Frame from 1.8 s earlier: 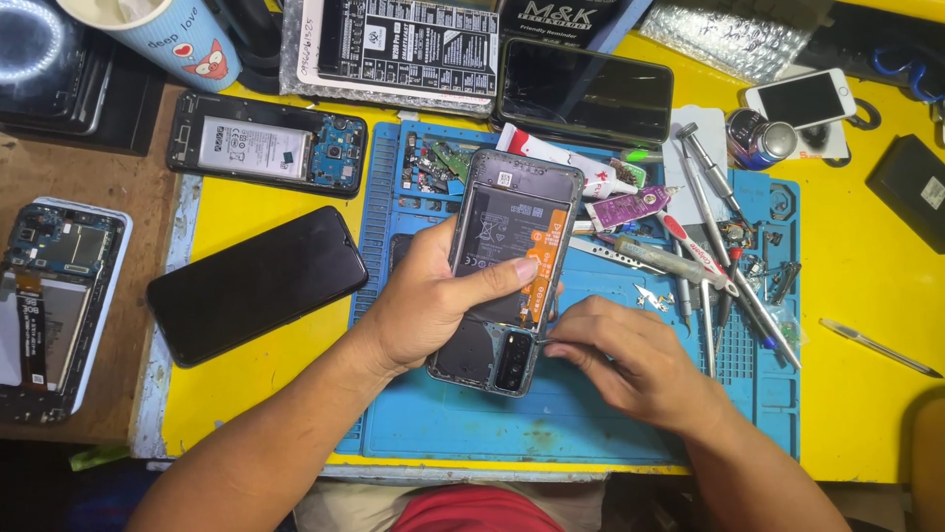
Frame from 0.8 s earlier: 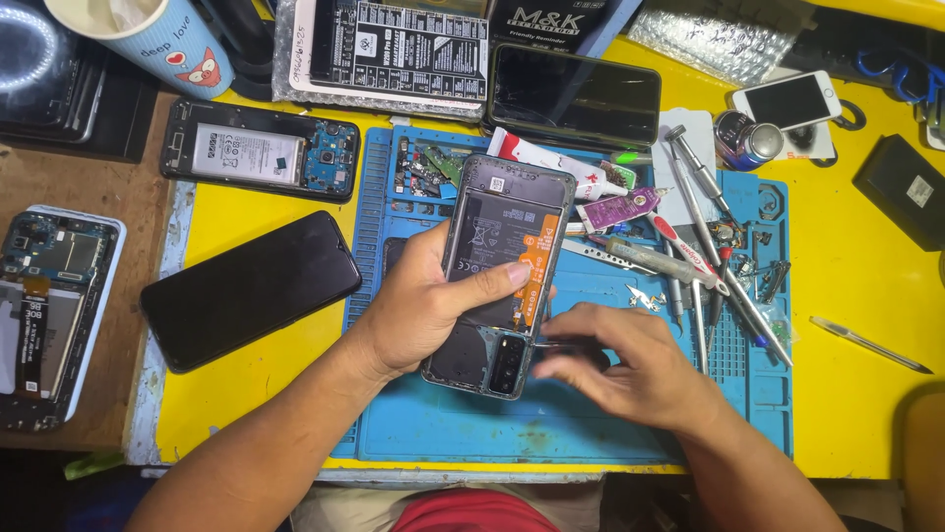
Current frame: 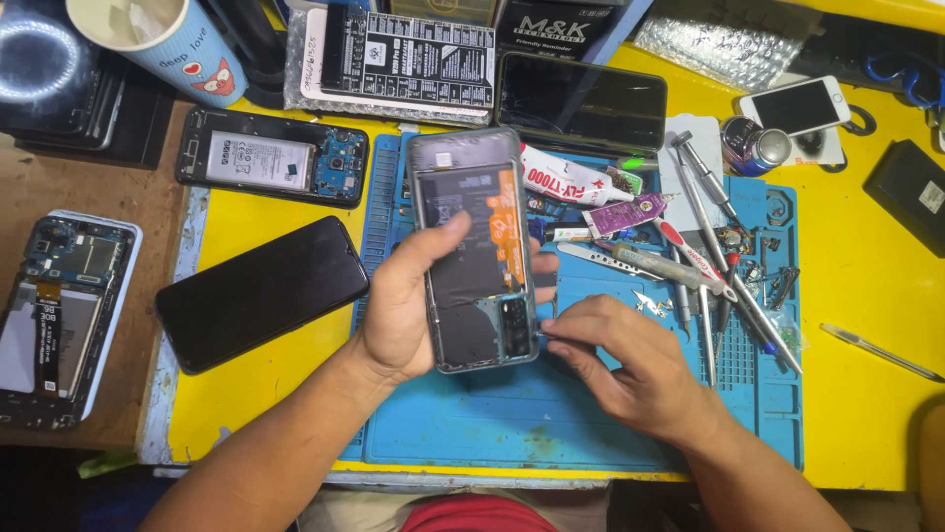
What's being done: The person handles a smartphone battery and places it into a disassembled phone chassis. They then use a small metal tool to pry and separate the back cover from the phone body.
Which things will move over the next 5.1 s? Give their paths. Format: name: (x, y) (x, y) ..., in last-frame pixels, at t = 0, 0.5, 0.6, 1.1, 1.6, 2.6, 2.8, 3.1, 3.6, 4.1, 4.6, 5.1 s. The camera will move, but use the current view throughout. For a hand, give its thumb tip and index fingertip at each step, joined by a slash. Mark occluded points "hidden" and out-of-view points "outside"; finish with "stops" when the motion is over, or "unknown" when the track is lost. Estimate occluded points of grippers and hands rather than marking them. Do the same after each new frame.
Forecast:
opened smartphone with orange-labelled battery: (472, 250) (409, 230) (407, 232) (411, 236) (405, 232) (410, 235) (405, 233) stops
small metal pry blade: (546, 338) (522, 321) (519, 320) (514, 322) (518, 330) (505, 335) (519, 314) (512, 317) (512, 320) (520, 325) (530, 334) (533, 343)
left hand: (464, 223)/(521, 211) (418, 251)/(465, 187) (417, 252)/(462, 187) (418, 249)/(454, 191) (413, 248)/(440, 179) (419, 251)/(444, 184) (413, 253)/(438, 181) (415, 255)/(442, 182) (416, 257)/(439, 185) (415, 257)/(443, 190) (417, 261)/(445, 194) (419, 264)/(448, 196)
right hand: (556, 350)/(549, 327) (525, 339)/(528, 315) (523, 339)/(526, 314) (515, 345)/(515, 315) (516, 351)/(520, 321) (509, 344)/(505, 325) (521, 330)/(522, 305) (516, 332)/(512, 311) (514, 331)/(513, 319) (507, 340)/(514, 328) (504, 350)/(521, 324) (508, 343)/(510, 332)

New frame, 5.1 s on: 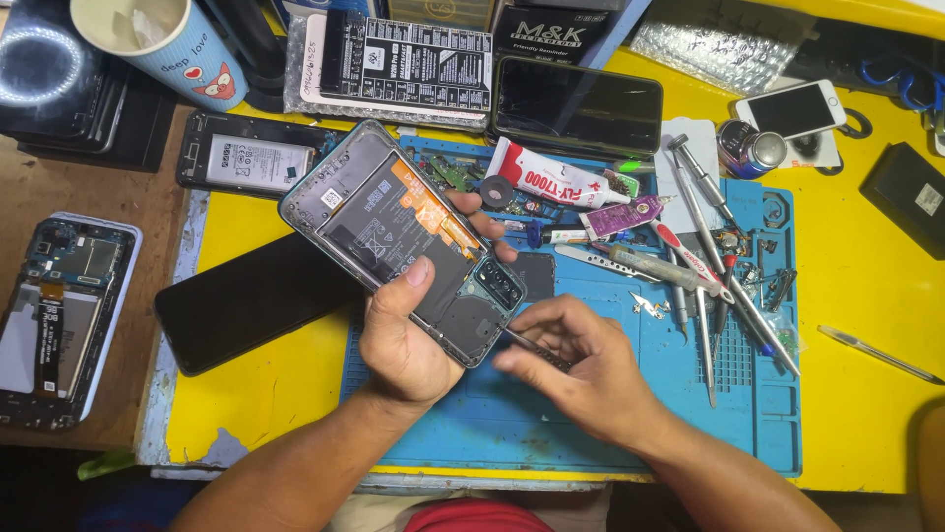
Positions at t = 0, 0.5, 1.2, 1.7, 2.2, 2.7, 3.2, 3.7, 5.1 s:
opened smartphone with orange-labelled battery: (403, 244) (405, 243) (405, 245) (402, 243) (398, 244) (414, 246) (485, 282) (510, 315) (504, 273)
small metal pry blade: (534, 347) (512, 337) (505, 339) (493, 354) (497, 345) (517, 344) (613, 280) (655, 316) (621, 236)
left hand: (421, 268)/(450, 202) (420, 264)/(450, 200) (418, 265)/(447, 201) (415, 263)/(445, 200) (412, 267)/(442, 200) (398, 256)/(472, 201) (422, 253)/(541, 236) (449, 280)/(570, 261) (450, 196)/(563, 231)
right hand: (510, 348)/(512, 336) (513, 346)/(507, 337) (514, 347)/(502, 341) (508, 361)/(494, 351) (502, 359)/(502, 338) (525, 356)/(516, 338) (635, 292)/(615, 284) (679, 330)/(660, 324) (632, 263)/(624, 240)

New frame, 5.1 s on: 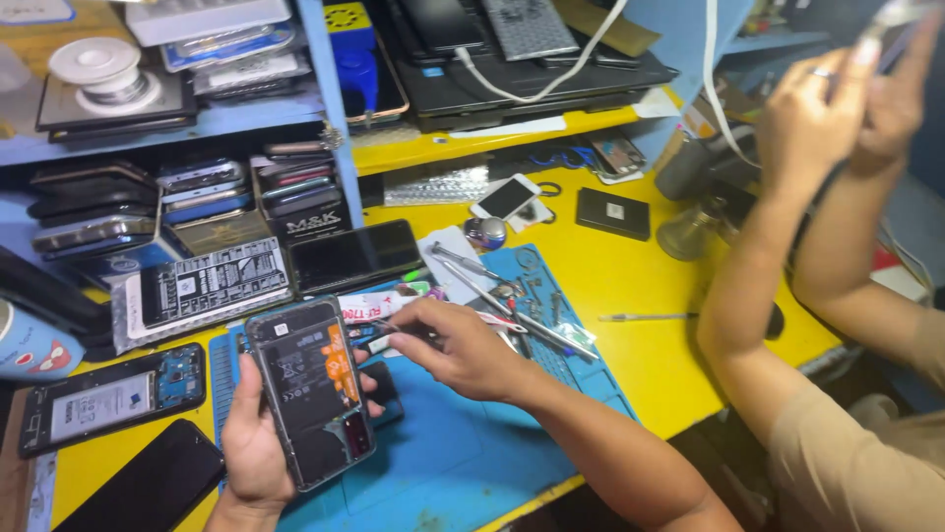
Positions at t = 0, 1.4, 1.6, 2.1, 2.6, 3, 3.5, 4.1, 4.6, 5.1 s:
opened smartphone with orange-labelled battery: (312, 392) (338, 401) (333, 398) (338, 404) (338, 405) (347, 413) (352, 419) (336, 393) stops
small metal pry blade: (382, 328) (383, 380) (381, 378) (382, 383) (386, 389) (391, 398) (388, 405) (380, 394) (375, 378) (375, 380)
left hand: (242, 357)/(346, 343) (270, 388)/(370, 366) (267, 388)/(367, 366) (272, 389)/(375, 367) (268, 387)/(374, 366) (285, 378)/(381, 369) (295, 375)/(386, 372) (334, 377)/(349, 358) (335, 377)/(337, 356) (336, 378)/(341, 355)
right hand: (396, 342)/(391, 330) (398, 396)/(378, 374) (394, 394)/(376, 371) (394, 395)/(382, 373) (403, 402)/(384, 377) (405, 408)/(388, 384) (404, 407)/(386, 391) (395, 400)/(385, 385) (389, 386)/(375, 363) (391, 383)/(375, 368)

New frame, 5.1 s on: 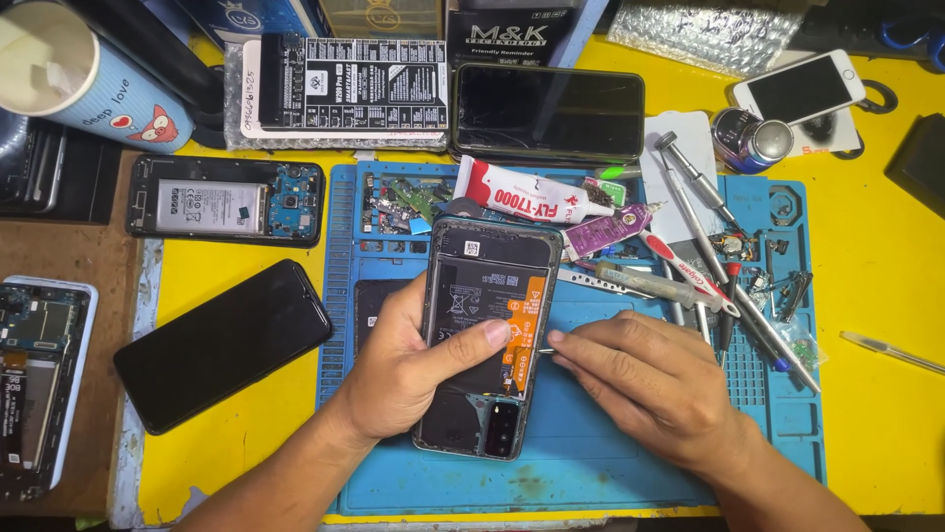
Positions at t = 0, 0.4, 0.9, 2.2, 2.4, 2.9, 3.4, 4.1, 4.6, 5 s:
opened smartphone with orange-labelled battery: (486, 338) (491, 346) (492, 353) (491, 351) (491, 353) (491, 357) (492, 356) (493, 355) (506, 367) (514, 388)
small metal pry blade: (546, 350) (551, 363) (555, 363) (559, 354) (559, 356) (559, 356) (586, 365) (596, 313) (613, 298) (609, 313)
left hand: (500, 331)/(508, 289) (508, 339)/(515, 297) (515, 343)/(520, 302) (514, 341)/(524, 301) (514, 342)/(525, 302) (516, 345)/(526, 304) (514, 345)/(525, 305) (512, 351)/(523, 312) (526, 372)/(535, 335) (538, 401)/(545, 371)
right hand: (564, 360)/(555, 337) (571, 371)/(556, 352) (569, 369)/(556, 354) (569, 361)/(555, 352) (570, 371)/(557, 345) (576, 357)/(561, 356) (559, 390)/(560, 364) (597, 325)/(612, 306) (623, 312)/(627, 295) (629, 321)/(599, 304)

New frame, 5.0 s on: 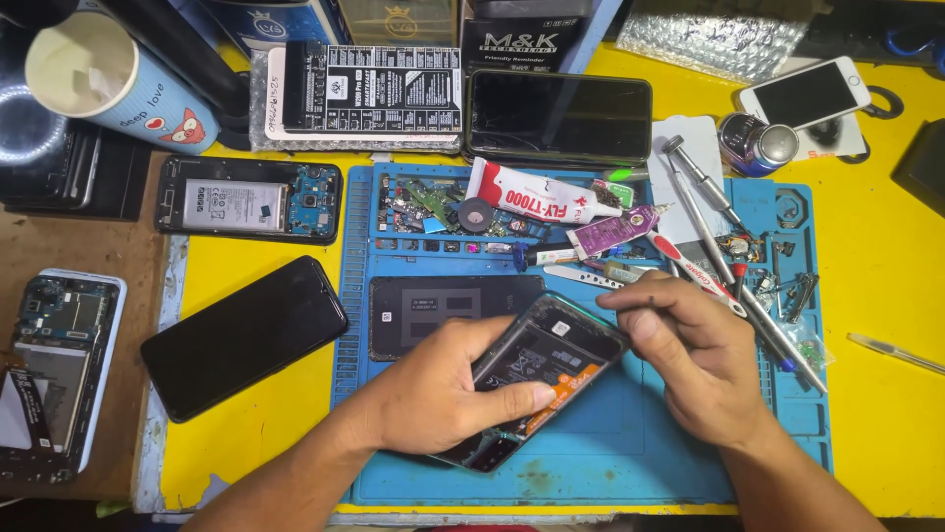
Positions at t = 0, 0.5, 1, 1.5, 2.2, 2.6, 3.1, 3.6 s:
opened smartphone with orange-labelled battery: (524, 383) (511, 302) (504, 287) (493, 276) (482, 270) (484, 275) (477, 274) (475, 273)
small metal pry blade: (617, 312) (683, 296) (623, 334) (562, 374) (535, 377) (536, 381) (535, 398) (534, 377)
left hand: (547, 395)/(554, 367) (345, 235)/(517, 255) (494, 311)/(536, 272) (480, 301)/(525, 264) (451, 276)/(525, 265) (452, 268)/(532, 274) (444, 262)/(527, 267) (440, 267)/(524, 266)
right hand: (637, 319)/(607, 303) (626, 308)/(625, 295) (558, 438)/(563, 389) (574, 376)/(568, 354) (571, 372)/(539, 355) (547, 389)/(535, 355) (549, 403)/(536, 378) (558, 382)/(539, 355)

